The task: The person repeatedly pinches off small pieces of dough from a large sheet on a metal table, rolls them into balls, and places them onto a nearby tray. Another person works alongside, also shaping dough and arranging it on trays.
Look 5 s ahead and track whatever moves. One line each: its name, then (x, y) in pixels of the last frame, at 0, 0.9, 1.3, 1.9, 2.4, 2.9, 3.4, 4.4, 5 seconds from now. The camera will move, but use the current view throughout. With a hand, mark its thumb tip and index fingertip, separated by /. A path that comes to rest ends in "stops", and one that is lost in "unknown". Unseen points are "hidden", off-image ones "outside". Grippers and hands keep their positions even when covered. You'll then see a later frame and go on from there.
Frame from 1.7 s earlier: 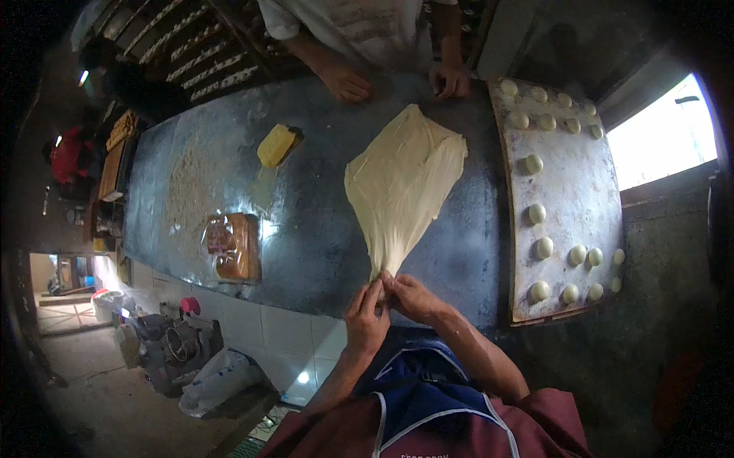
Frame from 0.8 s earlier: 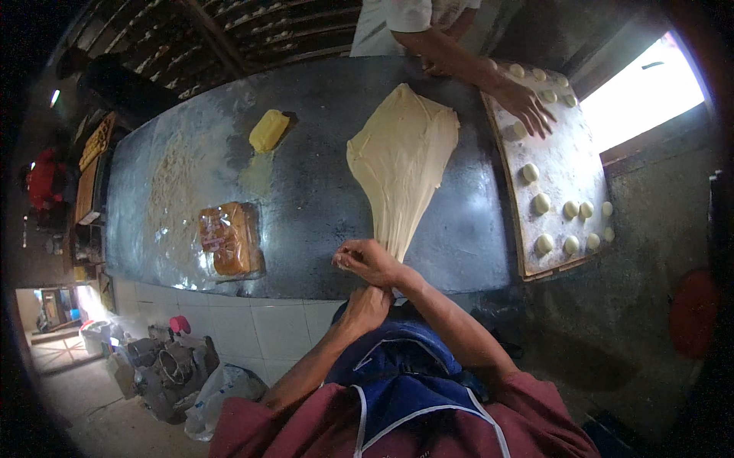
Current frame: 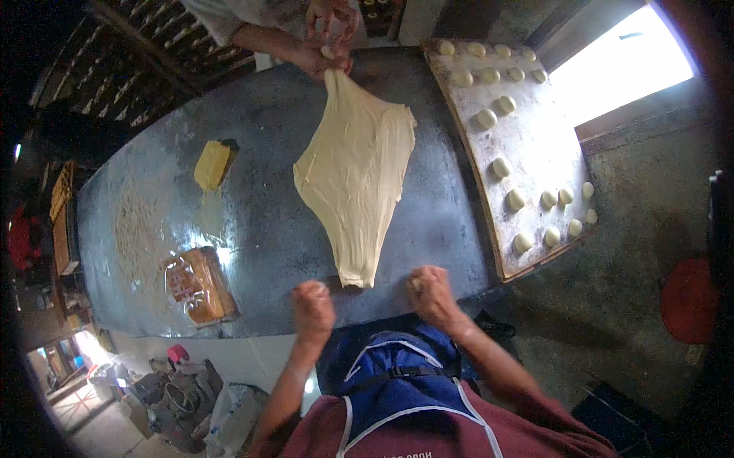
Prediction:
small dough ball: (416, 283) (420, 269) (422, 262) (464, 250) (500, 239) (553, 156) stops
small dough ball: hidden (297, 261) (315, 281) (280, 297) (491, 169) (528, 157) stops
small dough ball: hidden hidden hidden hidden hidden hidden hidden (311, 286) (408, 275)
small dough ball: hidden hidden hidden hidden hidden hidden hidden (369, 380) (296, 293)
left hand: (323, 284)/(315, 281) (302, 247)/(289, 247) (317, 269)/(307, 270) (289, 288)/(277, 285) (482, 185)/(499, 143) (464, 246)/(456, 209) (355, 279)/(350, 253) (377, 385)/(374, 379) (297, 285)/(281, 284)
right hand: (405, 285)/(415, 270) (396, 242)/(410, 223) (409, 263)/(423, 252) (427, 258)/(434, 253) (492, 240)/(502, 218) (538, 189)/(568, 175) (370, 270)/(358, 283) (298, 281)/(311, 292) (407, 278)/(416, 261)

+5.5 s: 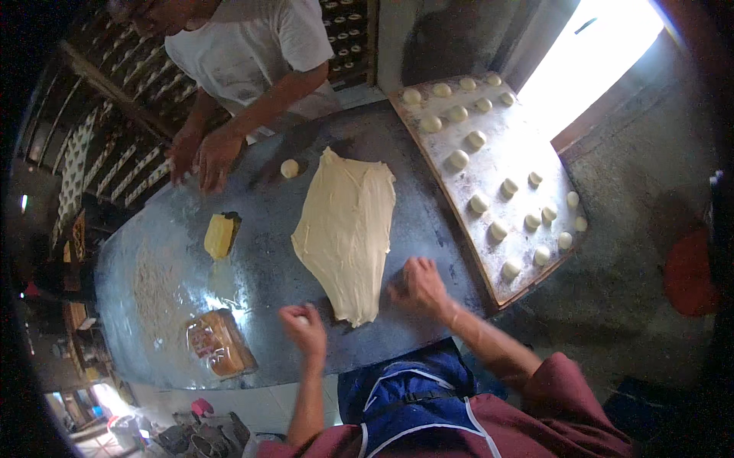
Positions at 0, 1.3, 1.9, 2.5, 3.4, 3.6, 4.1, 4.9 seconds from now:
small dough ball: hidden (421, 306) (562, 198) (555, 167) stops
small dough ball: (302, 322) (288, 344) (519, 145) (533, 133) stops
left hand: (308, 316)/(300, 317) (294, 335)/(285, 335) (508, 160)/(528, 130) (469, 198)/(459, 162) (348, 335)/(351, 335) (369, 321)/(384, 321) (373, 306)/(396, 313) (421, 345)/(414, 335)
right hand: (396, 286)/(408, 273) (415, 297)/(423, 291) (550, 206)/(563, 194) (542, 222)/(542, 201) (372, 315)/(370, 289) (380, 347)/(377, 320) (391, 334)/(398, 336) (362, 326)/(362, 324)

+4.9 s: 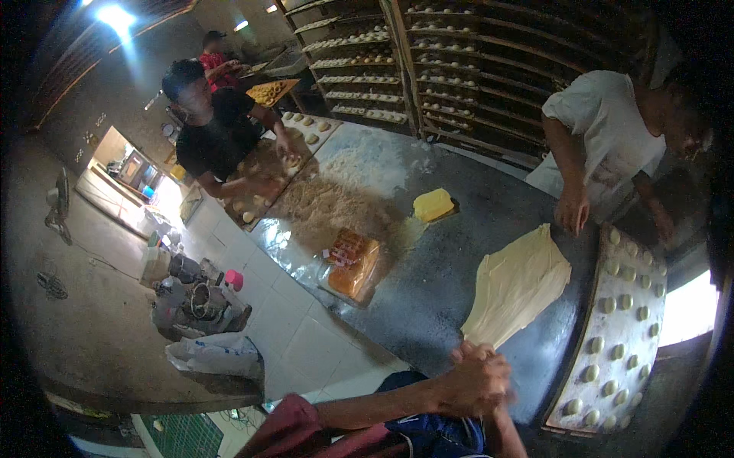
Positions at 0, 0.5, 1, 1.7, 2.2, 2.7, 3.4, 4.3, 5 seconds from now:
small dough ball: hidden hidden hidden hidden (401, 341) (585, 374) stops
small dough ball: hidden hidden hidden hidden hidden hidden hidden (432, 330) (486, 358)
left hand: (498, 397)/(496, 388) (449, 357)/(445, 348) (446, 312)/(440, 310) (455, 320)/(449, 318) (400, 349)/(409, 342) (576, 382)/(604, 360) (469, 363)/(474, 345) (444, 378)/(442, 374) (441, 338)/(434, 326)
right hand: (453, 357)/(452, 356) (481, 388)/(495, 378) (522, 363)/(534, 353) (505, 362)/(512, 357) (502, 387)/(508, 383) (556, 414)/(591, 413) (471, 349)/(455, 354) (434, 317)/(431, 332) (469, 385)/(485, 378)

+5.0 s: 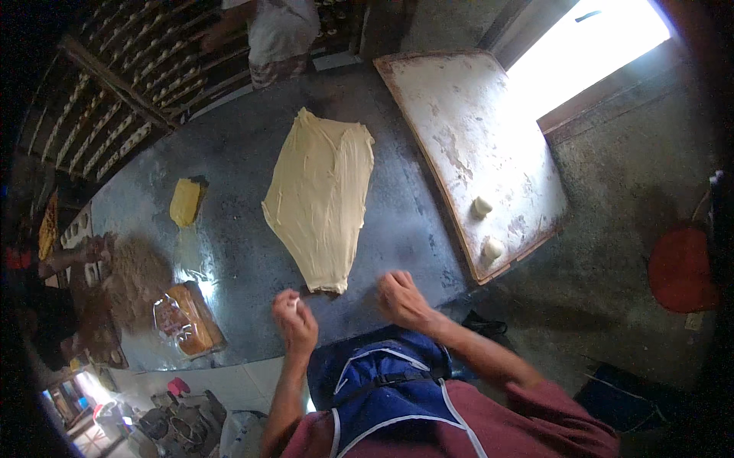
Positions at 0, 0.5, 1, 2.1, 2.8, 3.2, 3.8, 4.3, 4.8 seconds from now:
small dough ball: (360, 276) (406, 255) (395, 285) (523, 253) (524, 229) stops
small dough ball: (295, 303) (261, 290) (296, 317) (512, 200) (513, 192) stops
small dough ball: hidden hidden hidden hidden hidden hidden (368, 378) (325, 283) (386, 296)
small dough ball: hidden hidden hidden hidden hidden hidden hidden (337, 355) (283, 303)
left hand: (305, 296)/(288, 293) (276, 279)/(262, 280) (302, 310)/(294, 311) (500, 215)/(535, 180) (340, 336)/(331, 325) (354, 290)/(374, 295) (351, 267)/(358, 275) (334, 351)/(339, 344) (297, 295)/(277, 293)
right hand: (373, 306)/(380, 288) (388, 266)/(399, 244) (386, 288)/(393, 273) (510, 259)/(528, 243) (335, 272)/(330, 241) (367, 284)/(362, 290) (355, 392)/(340, 374) (329, 297)/(328, 292) (375, 298)/(387, 281)

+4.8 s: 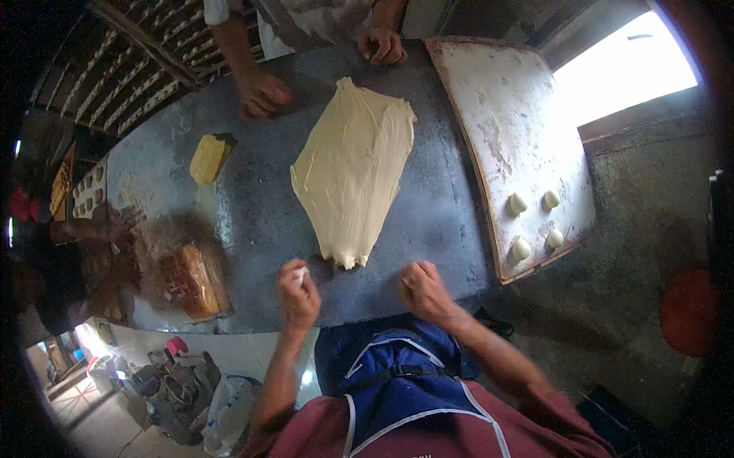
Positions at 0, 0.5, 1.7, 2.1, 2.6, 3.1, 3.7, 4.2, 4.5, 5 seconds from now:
small dough ball: (406, 282) (414, 247) hidden (554, 246) (577, 226) stops
small dough ball: (299, 275) (282, 249) (276, 291) (567, 180) (573, 193) stops
left hand: (315, 268)/(295, 263) (286, 244)/(273, 246) (280, 300)/(284, 285) (558, 196)/(583, 159) (569, 270)/(571, 231) (212, 161)/(186, 156) (253, 255)/(260, 217) (351, 293)/(347, 284) (328, 268)/(338, 267) (358, 272)/(355, 262)
right hand: (395, 282)/(409, 267) (406, 232)/(417, 219) (432, 256)/(441, 243) (548, 252)/(570, 235) (565, 224)/(534, 200) (505, 271)/(426, 288) (296, 335)/(290, 271) (343, 248)/(325, 263) (345, 264)/(347, 271) (352, 316)/(330, 289)

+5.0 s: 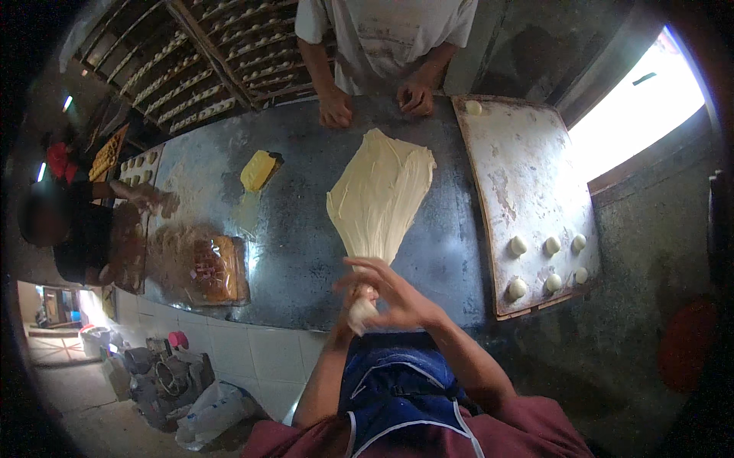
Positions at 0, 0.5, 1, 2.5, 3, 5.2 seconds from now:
small dough ball: (362, 314) (390, 293) (428, 322) (434, 304) (452, 277) hidden
small dough ball: hidden (354, 306) (339, 301) (323, 297) (299, 285) (330, 263)
left hand: (372, 288)/(371, 281) (359, 314)/(363, 299) (350, 303)/(340, 276) (335, 291)/(325, 288) (309, 277)/(298, 274) (330, 284)/(341, 272)
right hand: (358, 307)/(345, 282) (382, 294)/(388, 275) (417, 339)/(424, 320) (431, 301)/(441, 290) (447, 271)/(453, 264) (448, 307)/(452, 295)

